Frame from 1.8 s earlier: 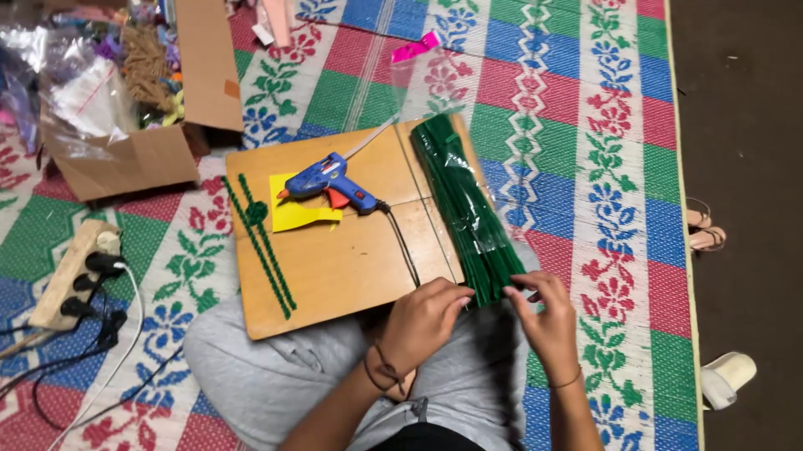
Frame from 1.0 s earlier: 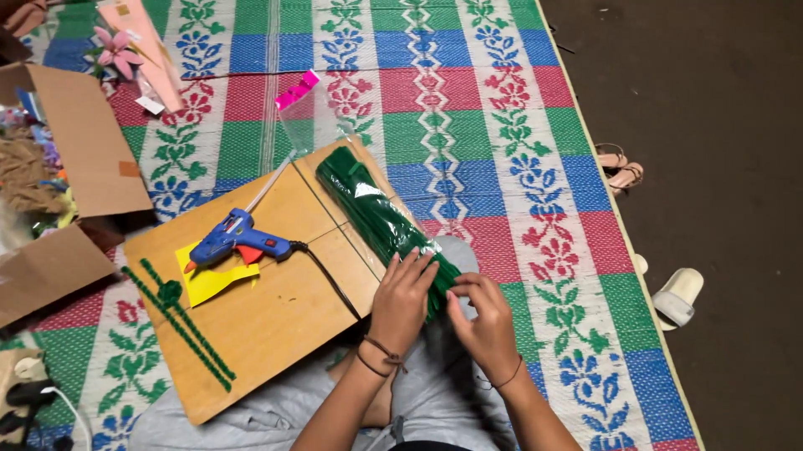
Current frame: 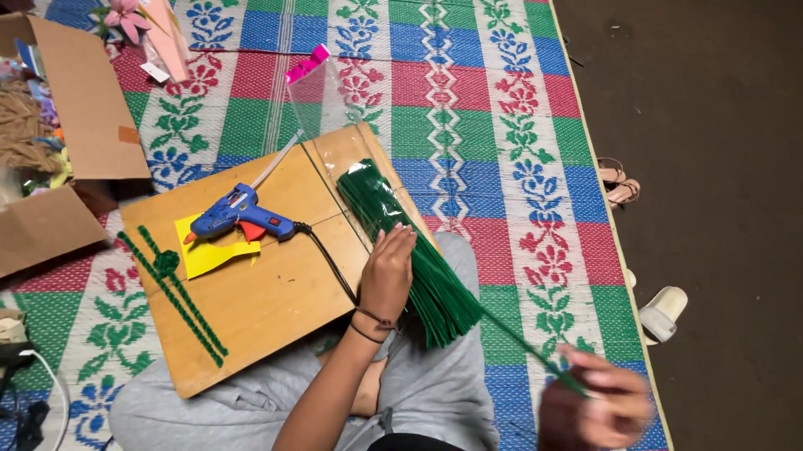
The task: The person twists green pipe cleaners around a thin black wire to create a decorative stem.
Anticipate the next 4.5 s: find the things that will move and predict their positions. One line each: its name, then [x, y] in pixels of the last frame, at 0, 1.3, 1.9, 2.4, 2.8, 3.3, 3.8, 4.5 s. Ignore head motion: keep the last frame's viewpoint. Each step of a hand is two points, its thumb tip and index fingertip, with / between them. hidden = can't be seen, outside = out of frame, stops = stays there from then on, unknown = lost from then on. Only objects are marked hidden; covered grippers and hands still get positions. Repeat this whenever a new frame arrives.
clear bag of green pipe cleaners: [383, 219] [376, 189] stops
single green pipe cleaner: [521, 342] [467, 377] [487, 369] [484, 358] [480, 354] [477, 355] [473, 357] [400, 374]
thin dark stem wire: [343, 215] [343, 215] [341, 217] [344, 217] [344, 219] [347, 226] [336, 249] [314, 293]
left hand: [409, 254]/[416, 236] [413, 253]/[426, 237] [379, 289]/[388, 267] [392, 295]/[392, 290] [389, 290]/[396, 276] [386, 305]/[383, 306] [373, 440]/[347, 413] [303, 319]/[289, 295]
right hand: [594, 399]/[602, 405] [427, 283]/[432, 296] [484, 284]/[463, 276] [491, 275]/[473, 263] [487, 269]/[466, 263] [483, 272]/[462, 267] [479, 274]/[457, 268] [334, 299]/[327, 281]

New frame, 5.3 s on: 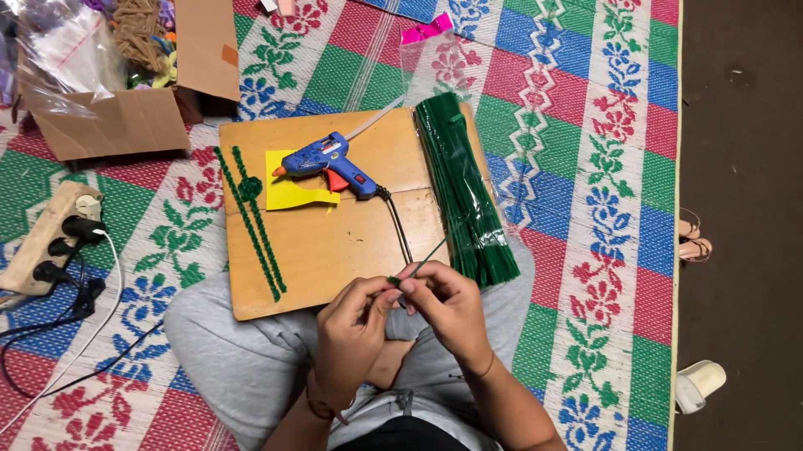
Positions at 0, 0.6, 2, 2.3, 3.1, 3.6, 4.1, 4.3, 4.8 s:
single green pipe cleaner: [397, 282] [462, 335] [404, 297] [400, 297] [411, 299] [401, 300] [449, 313] [446, 306] [450, 301]
thin dark stem wire: [409, 276] [413, 287] [414, 279] [411, 286] [419, 286] [409, 295] [409, 298] [414, 287] [414, 284]
left hand: [394, 293]/[392, 286] [401, 306]/[399, 296] [394, 296]/[396, 292] [386, 291]/[388, 280] [401, 307]/[400, 291] [392, 308]/[399, 301] [398, 325]/[406, 309] [399, 308]/[398, 295] [398, 295]/[399, 289]
right hand: [407, 286]/[404, 277] [439, 276]/[437, 266] [409, 297]/[404, 287] [410, 299]/[404, 292] [413, 298]/[410, 291] [409, 308]/[400, 300] [410, 306]/[406, 305] [413, 296]/[412, 294] [415, 289]/[414, 289]

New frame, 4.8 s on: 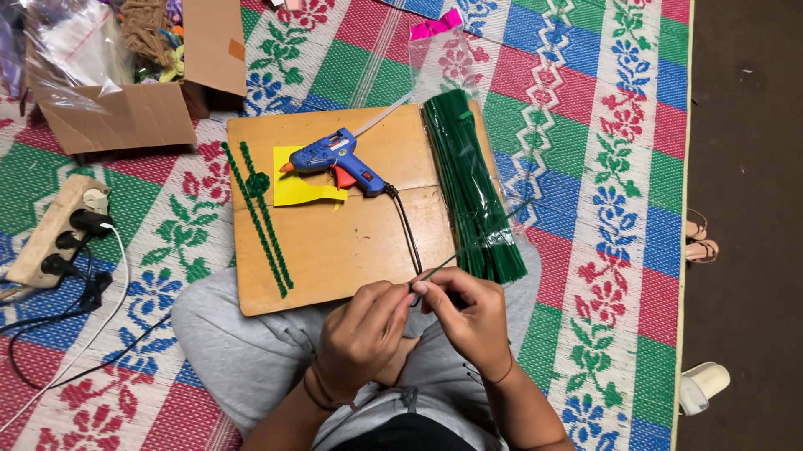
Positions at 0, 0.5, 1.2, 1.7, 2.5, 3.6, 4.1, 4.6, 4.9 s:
single green pipe cleaner: [454, 301] [451, 309] [482, 285] [510, 305] [484, 286] [488, 282] [489, 282] [395, 301] [482, 285]
thin dark stem wire: [418, 283] [408, 312] [412, 323] [413, 292] [389, 292] [391, 290] [400, 286] [397, 294] [394, 312]
left hand: [402, 294]/[403, 288] [401, 322]/[406, 321] [395, 326]/[406, 332] [395, 308]/[394, 296] [382, 299]/[396, 305] [381, 300]/[394, 293] [395, 311]/[387, 289] [389, 311]/[387, 299] [391, 328]/[398, 333]
right hand: [419, 288]/[418, 288] [421, 309]/[416, 309] [414, 326]/[414, 324] [414, 298]/[414, 294] [400, 291]/[396, 288] [401, 291]/[399, 289] [400, 298]/[405, 291] [399, 303]/[401, 300] [397, 321]/[400, 321]

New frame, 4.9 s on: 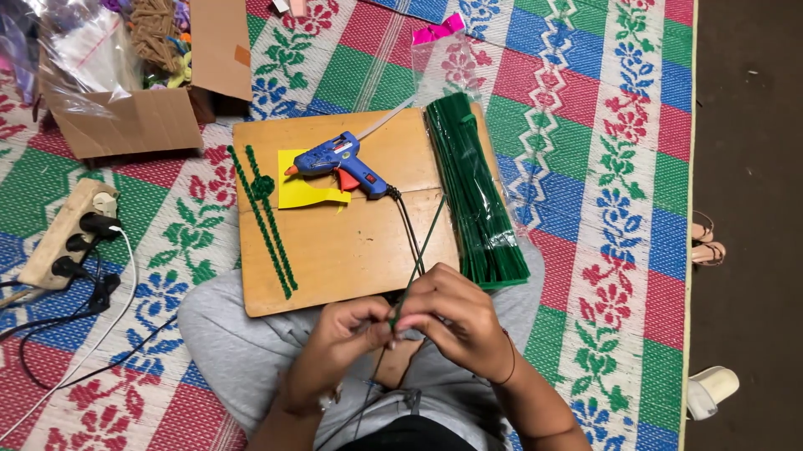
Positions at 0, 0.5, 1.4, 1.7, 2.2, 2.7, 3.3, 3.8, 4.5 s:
single green pipe cleaner: [483, 287] [427, 301] [394, 324] [389, 355] [395, 309] [427, 293] [497, 293] [496, 275] [497, 265]
thin dark stem wire: [397, 313] [400, 299] [395, 318] [394, 339] [399, 301] [394, 284] [397, 271] [400, 268] [402, 284]
left hand: [394, 329]/[400, 335] [397, 322]/[385, 300] [393, 334]/[399, 335] [380, 370]/[395, 358] [412, 332]/[389, 299] [382, 301]/[383, 290] [388, 286]/[383, 274] [391, 296]/[389, 278] [388, 307]/[398, 296]
right hand: [399, 322]/[402, 322] [399, 311]/[406, 303] [397, 328]/[400, 325] [398, 348]/[404, 352] [400, 309]/[404, 305] [394, 293]/[398, 290] [396, 273]/[404, 273] [400, 280]/[401, 277] [406, 295]/[407, 289]

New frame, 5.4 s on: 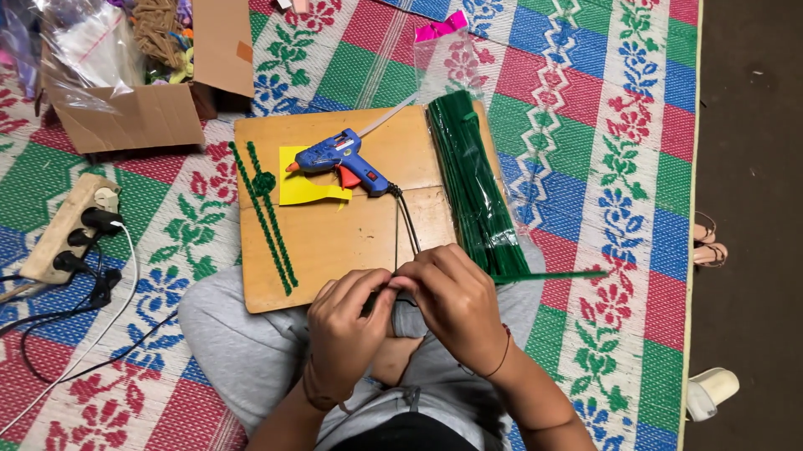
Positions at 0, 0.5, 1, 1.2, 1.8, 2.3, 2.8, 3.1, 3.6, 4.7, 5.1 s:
single green pipe cleaner: [508, 278] [486, 263] [489, 261] [493, 267] [492, 269] [390, 339] [394, 293] [419, 285] [485, 274] [489, 270] [493, 285]
thin dark stem wire: [395, 269] [388, 283] [393, 277] [400, 270] [398, 281] [393, 320] [397, 285] [391, 271] [390, 299] [392, 282] [389, 278]
left hand: [391, 293]/[388, 275] [388, 301]/[392, 292] [404, 311]/[389, 280] [391, 299]/[388, 283] [388, 302]/[385, 289] [389, 354]/[390, 354] [393, 307]/[387, 287] [383, 290]/[381, 282] [386, 311]/[397, 318] [386, 311]/[377, 286] [378, 294]/[376, 285]
right hand: [397, 279]/[400, 276] [391, 295]/[392, 288] [394, 291]/[399, 281] [394, 287]/[402, 278] [402, 289]/[402, 284] [403, 329]/[402, 332] [401, 295]/[405, 290] [390, 278]/[398, 274] [394, 300]/[397, 302] [388, 299]/[396, 290] [387, 287]/[397, 282]

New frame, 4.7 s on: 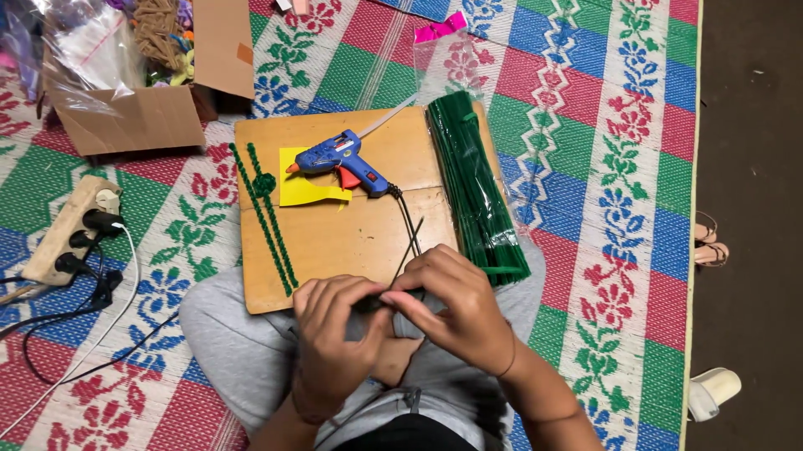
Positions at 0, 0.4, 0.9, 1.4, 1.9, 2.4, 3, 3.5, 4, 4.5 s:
single green pipe cleaner: [489, 271] [493, 286] [501, 286] [473, 277] [467, 275] [497, 275] [497, 277] [481, 266] [450, 270] [487, 265]
thin dark stem wire: [393, 282] [390, 278] [392, 282] [387, 332] [393, 339] [392, 286] [392, 289] [393, 308] [387, 339] [391, 286]
left hand: [387, 311]/[377, 286] [379, 294]/[376, 285] [390, 303]/[384, 292] [376, 359]/[385, 358] [398, 368]/[385, 376] [388, 307]/[374, 295] [381, 308]/[379, 292] [388, 330]/[387, 320] [382, 367]/[383, 363] [397, 317]/[382, 294]
right hand: [388, 299]/[396, 290] [388, 287]/[397, 282] [393, 292]/[397, 286] [391, 342]/[397, 344] [400, 352]/[401, 355] [386, 296]/[396, 289] [393, 297]/[397, 293] [398, 315]/[401, 317] [392, 349]/[394, 354] [388, 298]/[399, 290]

